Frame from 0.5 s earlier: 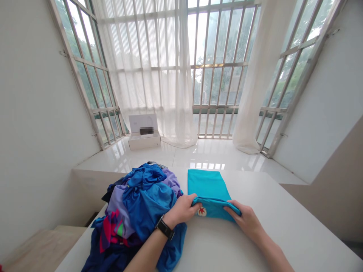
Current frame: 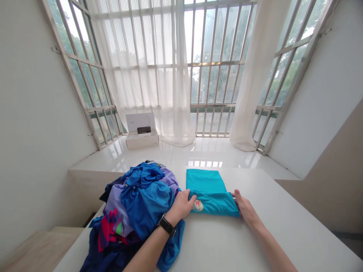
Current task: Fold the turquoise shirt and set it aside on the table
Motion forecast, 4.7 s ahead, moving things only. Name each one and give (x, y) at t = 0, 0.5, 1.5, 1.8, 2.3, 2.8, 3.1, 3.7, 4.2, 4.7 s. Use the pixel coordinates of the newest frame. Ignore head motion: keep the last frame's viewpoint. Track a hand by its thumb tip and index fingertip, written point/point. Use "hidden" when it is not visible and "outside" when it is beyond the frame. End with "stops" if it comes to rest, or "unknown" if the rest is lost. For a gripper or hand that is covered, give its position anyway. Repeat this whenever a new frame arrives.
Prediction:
turquoise shirt: (210, 193) (210, 194) (212, 196) (212, 196) (212, 193) (211, 194) (211, 194) (215, 201) (214, 196) (214, 196)
left hand: (195, 195)/(194, 200) (196, 195)/(193, 199) (200, 200)/(202, 193) (218, 218)/(217, 201) (215, 214)/(216, 201) (213, 214)/(214, 200) (208, 208)/(209, 199) (213, 217)/(220, 209) (210, 213)/(207, 202) (224, 239)/(218, 217)
right hand: (233, 189)/(226, 198) (225, 198)/(227, 203) (229, 198)/(233, 209) (229, 199)/(233, 209) (213, 206)/(212, 196) (213, 206)/(215, 194) (215, 207)/(215, 194) (231, 200)/(235, 204) (226, 207)/(227, 194) (236, 201)/(233, 195)

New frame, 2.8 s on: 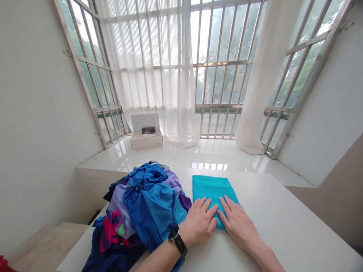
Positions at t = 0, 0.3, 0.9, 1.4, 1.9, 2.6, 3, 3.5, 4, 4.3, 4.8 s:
turquoise shirt: (216, 199) (216, 198) (220, 207) (219, 201) (219, 201) (221, 216) (222, 226) (221, 225) (221, 223) (223, 218) (222, 214)
left hand: (218, 221)/(219, 206) (212, 214)/(214, 204) (218, 224)/(225, 216) (215, 219)/(211, 206) (230, 249)/(224, 223) (230, 247)/(227, 231) (218, 222)/(213, 197) unknown
right hand: (218, 212)/(219, 199) (220, 212)/(220, 198) (238, 206)/(242, 211) (232, 213)/(233, 200) (243, 207)/(239, 201) (235, 207)/(233, 210) (227, 207)/(226, 195) (225, 209)/(226, 195) (225, 207)/(227, 193) (225, 201)/(226, 188) (227, 203)/(224, 203)

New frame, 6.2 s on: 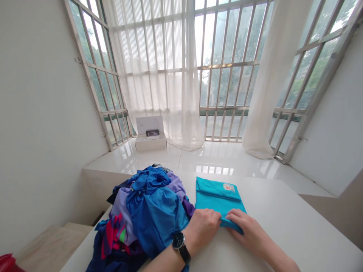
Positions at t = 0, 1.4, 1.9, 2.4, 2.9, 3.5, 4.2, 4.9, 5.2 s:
turquoise shirt: (220, 203) (223, 209) (223, 211) (224, 214) (225, 212) (225, 211) (225, 213) stops
left hand: (219, 222)/(219, 223) (208, 206)/(203, 206) (209, 209)/(201, 213) (207, 211)/(203, 212) (206, 209)/(206, 208) (204, 207)/(203, 206) stops
right hand: (230, 226)/(226, 226) (239, 211)/(243, 219) (238, 211)/(245, 223) (240, 216)/(254, 229) (242, 214)/(245, 219) (241, 214)/(248, 223) (243, 219)/(248, 226) (244, 214)/(249, 223) (245, 214)/(249, 225)

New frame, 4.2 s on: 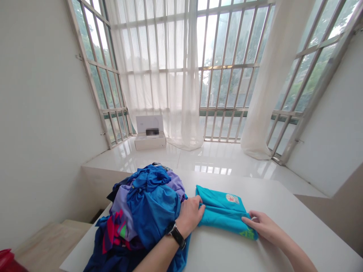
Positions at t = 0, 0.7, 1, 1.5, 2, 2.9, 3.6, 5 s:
turquoise shirt: (223, 211) (224, 212) (223, 212) (227, 220) (236, 242) (224, 234) (226, 234) (226, 237)
left hand: (203, 206)/(202, 205) (203, 204)/(202, 205) (203, 206)/(201, 206) (210, 212)/(211, 215) (230, 257)/(223, 231) (210, 214)/(209, 213) (215, 228)/(211, 224) (215, 239)/(219, 233)
right hand: (240, 217)/(245, 224) (242, 212)/(246, 221) (242, 212)/(246, 223) (243, 225)/(254, 243) (242, 271)/outside (229, 241)/(226, 228) (232, 240)/(231, 227) (225, 248)/(221, 230)

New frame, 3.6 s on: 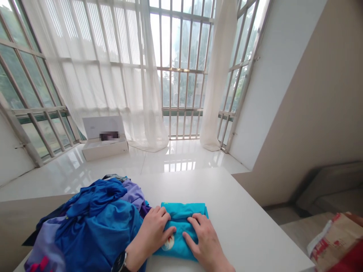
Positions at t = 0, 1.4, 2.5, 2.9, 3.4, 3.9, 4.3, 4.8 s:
turquoise shirt: (183, 228) (180, 232) (184, 236) (185, 235) (183, 235) (188, 236) (185, 231) (184, 220)
left hand: (173, 226)/(170, 224) (170, 240)/(174, 232) (166, 225)/(162, 232) (163, 226)/(160, 230) (160, 227)/(156, 226) (183, 236)/(181, 213) (184, 237)/(180, 213) (182, 223)/(179, 204)
right hand: (187, 232)/(186, 220) (180, 243)/(177, 227) (190, 230)/(197, 240) (196, 229)/(200, 240) (198, 233)/(202, 239) (198, 233)/(202, 236) (189, 227)/(192, 210) (189, 216)/(193, 201)

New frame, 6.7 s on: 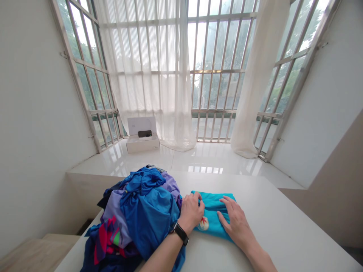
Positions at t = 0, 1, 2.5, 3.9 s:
left hand: (201, 202)/(201, 200) (198, 199)/(200, 197) (213, 215)/(215, 201) (214, 211)/(206, 197)
right hand: (220, 211)/(220, 201) (220, 211)/(219, 207) (226, 211)/(228, 219) (218, 208)/(222, 197)

